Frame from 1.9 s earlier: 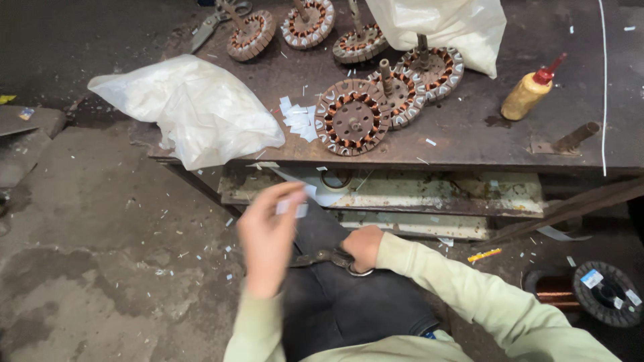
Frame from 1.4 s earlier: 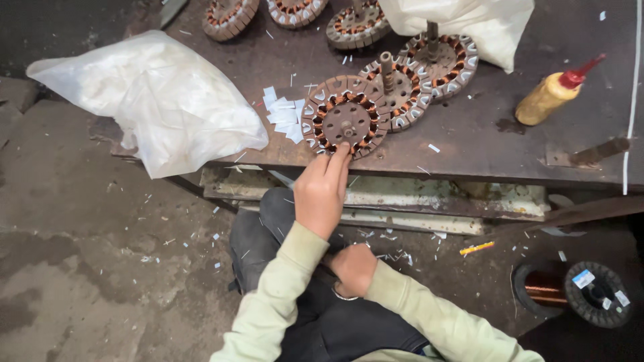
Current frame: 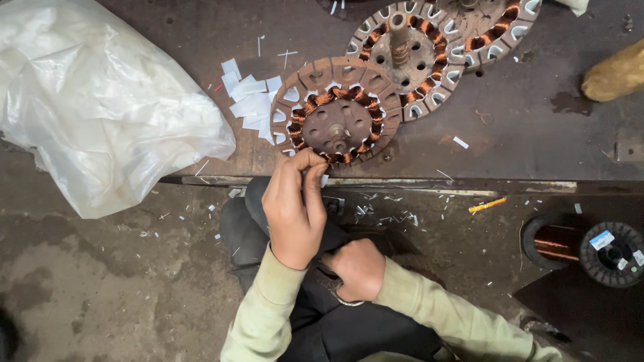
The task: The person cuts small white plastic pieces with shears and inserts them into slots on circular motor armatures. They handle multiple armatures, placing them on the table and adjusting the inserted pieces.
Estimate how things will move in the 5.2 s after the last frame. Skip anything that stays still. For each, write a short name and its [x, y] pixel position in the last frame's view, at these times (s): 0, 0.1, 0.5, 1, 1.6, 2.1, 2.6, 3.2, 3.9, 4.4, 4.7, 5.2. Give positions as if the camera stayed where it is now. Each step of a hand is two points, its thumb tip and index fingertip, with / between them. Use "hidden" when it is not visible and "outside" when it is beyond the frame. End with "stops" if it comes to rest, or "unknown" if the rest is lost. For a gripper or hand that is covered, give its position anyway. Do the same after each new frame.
large metal shears: [322, 270] [322, 271] [321, 268] [315, 270] [314, 285] [323, 287] stops
copper-wound armature with partly lined slots: [337, 115] [337, 115] [337, 115] [337, 115] [337, 115] [323, 123] [332, 147] [328, 121] [331, 117] outside hidden hidden
small white plastic piece: [323, 181] [323, 181] [318, 184] hidden hidden hidden hidden hidden hidden outside outside outside
left hand: [314, 166]/[314, 161] [314, 165]/[313, 163] [308, 166]/[308, 165] [325, 172]/[319, 160] [329, 179]/[321, 164] [331, 180]/[321, 165] [334, 188]/[322, 183] [326, 178]/[316, 172] [315, 185]/[316, 181] outside unknown
right hand: [343, 284]/[331, 267] [343, 283]/[330, 265] [345, 284]/[332, 265] [346, 289]/[336, 272] [330, 291]/[323, 275] [347, 63]/[332, 74] [375, 117]/[355, 119] [360, 67]/[362, 98] [358, 82]/[358, 86] unknown

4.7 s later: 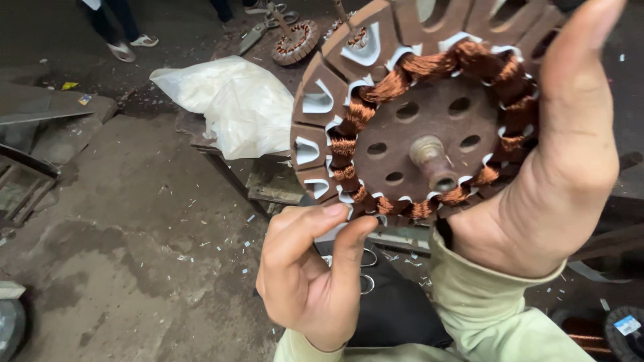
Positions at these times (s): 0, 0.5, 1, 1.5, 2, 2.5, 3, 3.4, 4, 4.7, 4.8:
copper-wound armature with partly lined slots: [428, 113] [478, 169] [463, 184] [377, 208] [335, 236] [347, 246] [360, 267] [411, 293] [371, 289] [352, 267] [365, 268]
small white plastic piece: [330, 232] [321, 235] [313, 238] hidden hidden hidden hidden hidden hidden hidden hidden
left hand: [371, 217]/[326, 209] [390, 280]/[335, 294] [298, 236]/[299, 218] [322, 229]/[326, 166] [264, 347]/[263, 250] [284, 357]/[283, 284] outside/[282, 314] outside/[312, 341] outside/[270, 283] outside/[268, 288] outside/[282, 294]
right hand: [597, 39]/[506, 31] outside/[582, 74] outside/[579, 123] [472, 143]/[427, 151] [371, 291]/[370, 300] [375, 290]/[377, 307] [425, 310]/[463, 253] [440, 318]/[464, 245] [444, 332]/[510, 297] [382, 361]/outside [371, 348]/[378, 349]

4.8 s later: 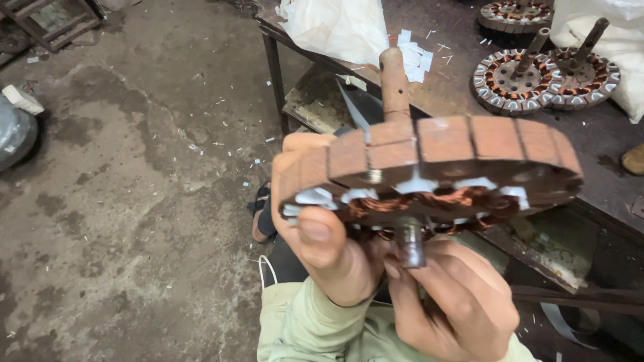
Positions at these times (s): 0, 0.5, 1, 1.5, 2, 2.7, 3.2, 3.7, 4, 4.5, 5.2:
copper-wound armature with partly lined slots: [423, 181] [454, 183] [399, 128] [394, 117] [455, 71] [605, 106] [591, 116] [600, 110] [591, 120] [588, 125] [578, 140]
small white plastic piece: hidden hidden hidden hidden [381, 77] [486, 162] [455, 149] [461, 134] [449, 133] hidden hidden
left hand: [307, 224]/[343, 160] [375, 245]/[362, 176] [319, 162]/[322, 93] [312, 124]/[342, 96] [386, 86]/[380, 46] [539, 180]/[503, 136] [498, 154]/[485, 133] [499, 149]/[485, 117] [487, 153]/[472, 118] [502, 158]/[478, 113] [493, 175]/[480, 125]
right hand: [399, 256]/[421, 249] [410, 239]/[428, 237] [430, 219]/[475, 206] [465, 188]/[535, 142] [514, 32]/[470, 28] outside/[606, 101] [611, 132]/outside outside outside outside/[636, 124] outside/[593, 159]

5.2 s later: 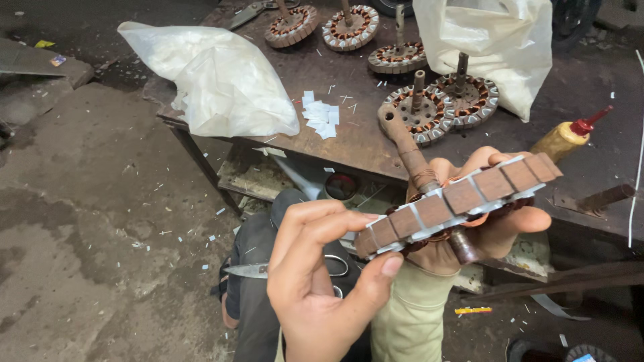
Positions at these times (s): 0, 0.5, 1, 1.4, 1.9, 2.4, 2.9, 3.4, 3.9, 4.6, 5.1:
copper-wound armature with partly lined slots: [455, 205] [436, 194] [401, 170] [419, 169] [421, 175] [403, 174] [398, 172] [392, 197] [329, 223] [422, 227] [415, 233]
small white plastic piece: hidden [338, 224] [322, 206] [299, 227] [295, 234] [292, 241] [288, 248] hidden hidden hidden hidden
left hand: [393, 260]/[363, 220] [377, 241]/[350, 208] [351, 217]/[336, 180] [326, 213]/[316, 221] [378, 212]/[367, 193] [356, 215]/[348, 209] [314, 211]/[308, 204] [388, 230]/[356, 196] [342, 249]/[297, 232] [393, 269]/[364, 241] [374, 268]/[369, 231]
right hand: [553, 226]/[479, 210] [518, 209]/[484, 167] [461, 154]/[428, 119] [479, 155]/[451, 120] [432, 180]/[518, 151] [464, 169]/[468, 135] [509, 150]/[461, 127] [497, 164]/[434, 156] [404, 147]/[321, 142] [541, 189]/[462, 180] [540, 202]/[453, 193]

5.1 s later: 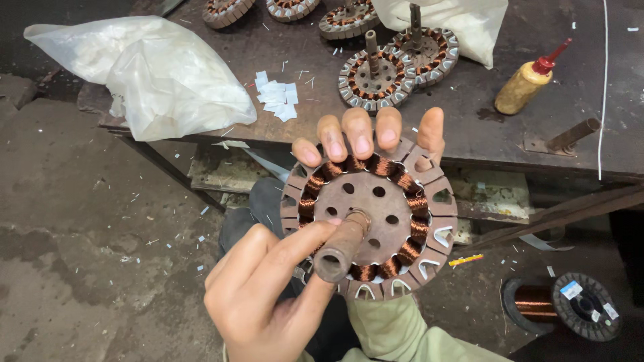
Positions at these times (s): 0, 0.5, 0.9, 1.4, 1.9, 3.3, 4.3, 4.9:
copper-wound armature with partly lined slots: [368, 217] [369, 221] [367, 222] [370, 206] [360, 208] [361, 203] [345, 193] [306, 209]
left hand: [336, 257]/[321, 222] [363, 245]/[341, 207] [361, 246]/[339, 216] [415, 318]/[368, 251] [353, 257]/[324, 211] [353, 234]/[324, 196] [343, 215]/[315, 184] [310, 227]/[264, 203]
right hand: [492, 164]/[399, 171] [475, 144]/[385, 152] [461, 136]/[375, 145] [481, 137]/[384, 148] [482, 161]/[384, 150] [493, 173]/[402, 149] [411, 141]/[375, 138] [314, 218]/[312, 137]

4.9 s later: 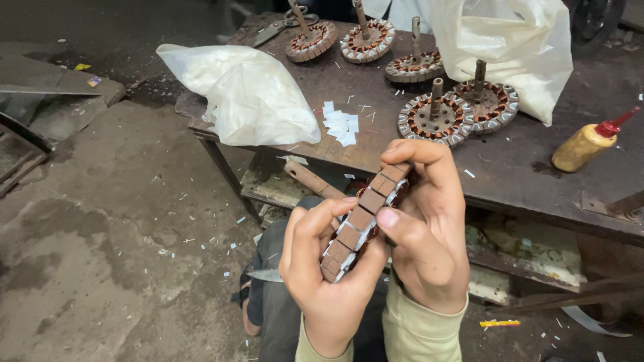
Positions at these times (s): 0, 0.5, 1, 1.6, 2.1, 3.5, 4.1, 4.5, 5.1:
large metal shears: [278, 277] [278, 277] [278, 277] [278, 277] [278, 277] [316, 234] [269, 184] [240, 162] [227, 156]
copper-wound armature with partly lined slots: [364, 219] [345, 203] [364, 157] [380, 118] [378, 123] stops
small white plastic piece: hidden hidden hidden [321, 148] [330, 152] [248, 307] [247, 209] [260, 204] [259, 211]
left hand: [375, 231]/[345, 201] [352, 212]/[317, 188] [366, 146]/[345, 130] [324, 147]/[321, 132] [327, 152]/[321, 136] [262, 296]/[256, 291] [247, 213]/[243, 201] [258, 205]/[251, 196] [253, 214]/[248, 204]
right hand: [391, 219]/[396, 154] [352, 205]/[363, 149] [384, 115]/[380, 115] [380, 77]/[388, 69] [329, 277]/[330, 266] [332, 276]/[337, 278] [301, 305]/[308, 271] [297, 285]/[316, 251] [294, 269]/[317, 257]

